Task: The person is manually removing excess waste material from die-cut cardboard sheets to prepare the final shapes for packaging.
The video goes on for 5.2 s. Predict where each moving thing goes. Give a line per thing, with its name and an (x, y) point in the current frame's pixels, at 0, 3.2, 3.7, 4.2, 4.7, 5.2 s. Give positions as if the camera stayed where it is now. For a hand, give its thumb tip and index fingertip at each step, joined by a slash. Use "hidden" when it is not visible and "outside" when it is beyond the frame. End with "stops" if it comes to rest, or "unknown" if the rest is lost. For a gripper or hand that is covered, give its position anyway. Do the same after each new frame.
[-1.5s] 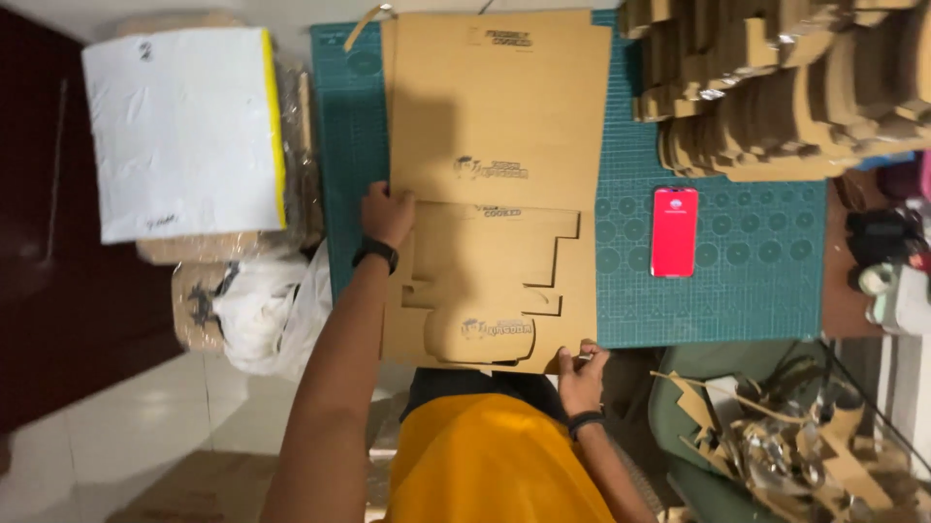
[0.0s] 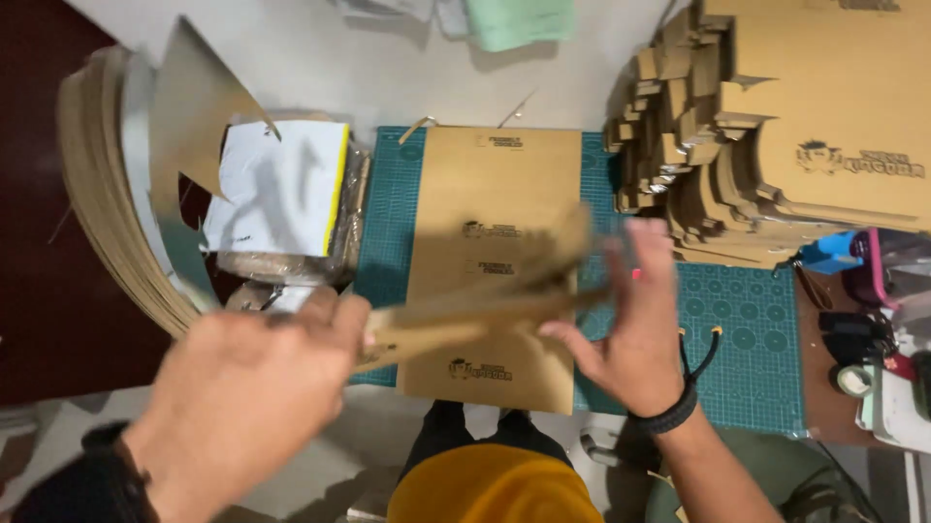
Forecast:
stack of die-cut cardboard sheets: (134, 203) (552, 117) (406, 258) (457, 245) (471, 245) (513, 259)
bundle of printed cardboard box blanks: (487, 308) hidden (840, 159) stops
left hand: (328, 330)/(331, 331) (490, 184)/(486, 187) (382, 241)/(371, 216) (420, 204)/(396, 185) (396, 332)/(381, 319) (382, 343)/(391, 350)

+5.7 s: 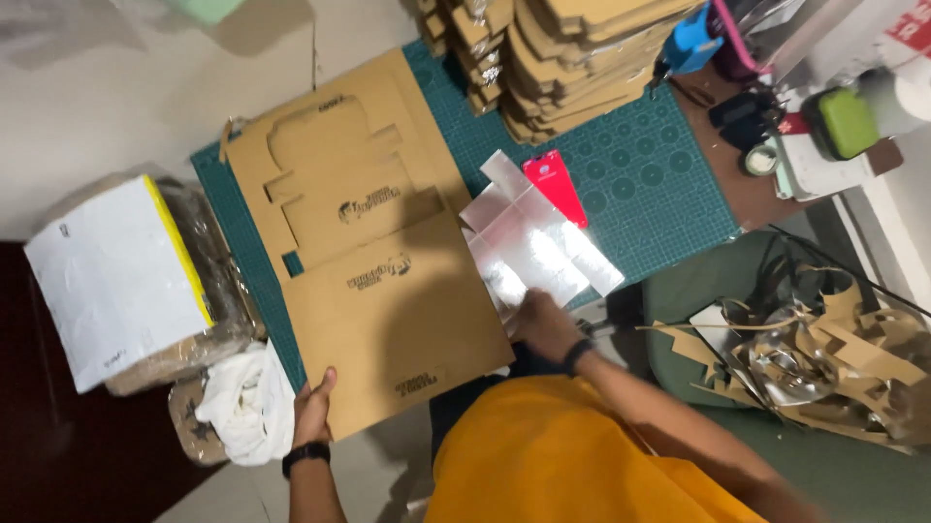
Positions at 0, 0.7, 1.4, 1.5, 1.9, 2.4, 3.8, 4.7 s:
stack of die-cut cardboard sheets: (370, 250) (366, 252) (365, 243) (366, 242) (366, 242) (366, 242) (366, 242) (346, 235)
silver-backed cardboard box blank: (535, 244) (515, 251) outside outside (505, 227) (488, 262) outside hidden
left hand: (331, 373)/(322, 361) (334, 369)/(327, 369) (334, 363)/(335, 361) (342, 355)/(335, 371) (374, 343)/(416, 301) (446, 385)/(438, 395) (305, 414)/(296, 399) (332, 343)/(330, 347)
right hand: (514, 320)/(511, 326) (563, 275)/(565, 249) (799, 171)/(767, 175) (811, 140)/(786, 167) (585, 298)/(587, 304) (552, 313)/(558, 267) outside (507, 300)/(522, 286)

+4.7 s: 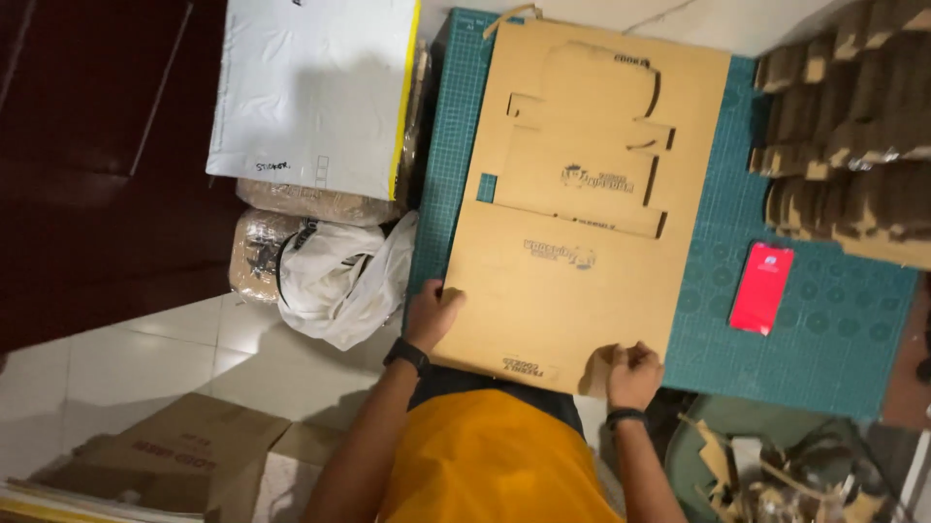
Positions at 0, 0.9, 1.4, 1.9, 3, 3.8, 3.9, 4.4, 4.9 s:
stack of die-cut cardboard sheets: (570, 218) (574, 218) (584, 221) (580, 219) (572, 232) (590, 255) (582, 248) (606, 237) (608, 233)
left hand: (462, 292)/(447, 288) (477, 309)/(463, 307) (473, 322)/(461, 322) (470, 288)/(454, 300) (467, 364)/(463, 358) (452, 368)/(471, 371) (438, 367)/(452, 360) (609, 390)/(628, 326) (608, 391)/(625, 321)
right hand: (619, 346)/(639, 344) (479, 320)/(489, 329) (486, 312)/(493, 327) (481, 343)/(504, 332) (503, 353)/(510, 361) (544, 363)/(548, 371) (584, 351)/(583, 350) (620, 384)/(588, 406) (617, 390)/(588, 410)

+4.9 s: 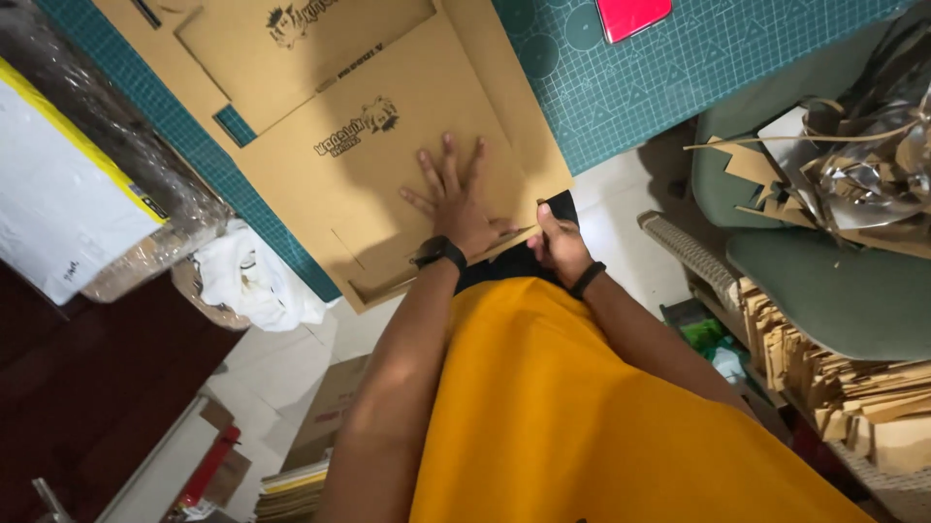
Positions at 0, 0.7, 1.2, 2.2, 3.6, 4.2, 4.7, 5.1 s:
left hand: (516, 224)/(482, 140) (511, 228)/(467, 138) (497, 223)/(434, 127) (486, 224)/(436, 139) (287, 163)/(293, 176) (284, 161)/(275, 186) (295, 169)/(297, 190) (309, 169)/(314, 186)
right hand: (542, 205)/(527, 244) (536, 213)/(540, 244) (497, 179)/(516, 178) (508, 194)/(520, 184) (268, 170)/(299, 184) (283, 158)/(302, 176) (269, 178)/(294, 195) (304, 176)/(317, 184)

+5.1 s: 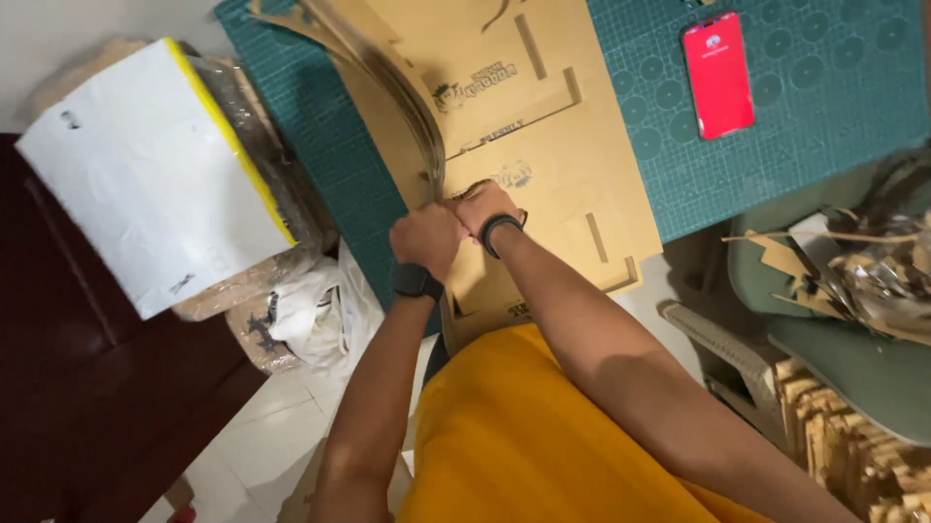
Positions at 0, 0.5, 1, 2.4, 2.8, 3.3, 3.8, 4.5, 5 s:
stack of die-cut cardboard sheets: (498, 138) (491, 150) (491, 144) (491, 154) (485, 160) (482, 157) (485, 152) stops
left hand: (439, 213)/(435, 230) (415, 215)/(358, 188) (482, 164)/(470, 140) (398, 247)/(374, 238) (418, 267)/(401, 251) (419, 264)/(414, 261) (429, 268)/(419, 271) (453, 265)/(431, 261) (451, 262)/(427, 259)
right hand: (450, 215)/(455, 224) (455, 219)/(464, 235) (492, 180)/(490, 206) (481, 202)/(488, 223) (433, 269)/(449, 281) (421, 266)/(447, 277) (432, 258)/(448, 271) (458, 254)/(463, 257) (487, 283)/(486, 276)

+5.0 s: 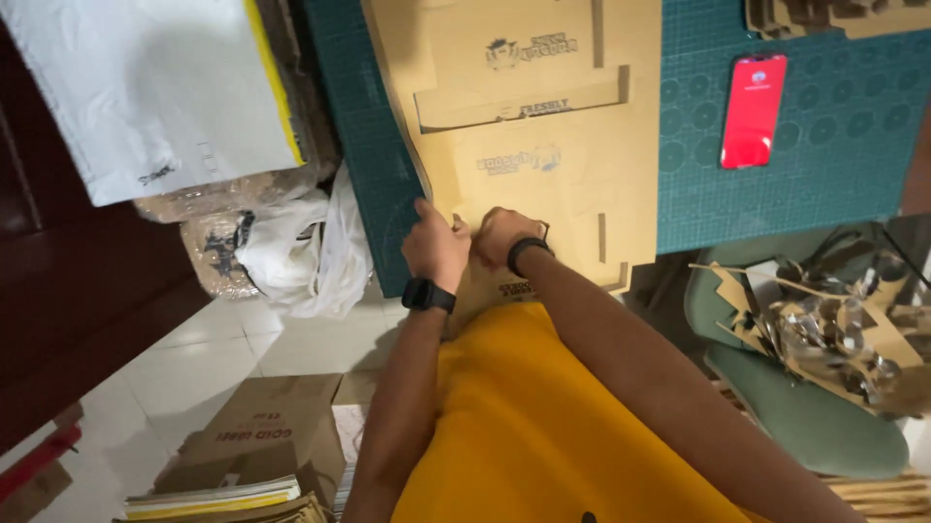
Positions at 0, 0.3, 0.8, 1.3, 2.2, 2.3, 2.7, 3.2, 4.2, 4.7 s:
stack of die-cut cardboard sheets: (524, 119) (526, 116) (519, 119) (534, 127) (518, 118) (517, 118) (512, 116) (552, 135) (525, 116) (527, 115)
left hand: (455, 223)/(430, 214) (447, 223)/(417, 217) (451, 222)/(459, 226) (474, 221)/(476, 241) (414, 181)/(423, 191) (410, 173)/(434, 180) (426, 168)/(432, 187) (523, 203)/(494, 162) (508, 200)/(477, 164) (585, 241)/(583, 158)
right hand: (487, 252)/(486, 245) (484, 249)/(486, 244) (484, 251)/(486, 252) (498, 249)/(498, 244) (474, 173)/(484, 190) (465, 171)/(480, 186) (463, 158)/(486, 176) (502, 198)/(504, 199) (608, 204)/(633, 202) (637, 176)/(588, 218)

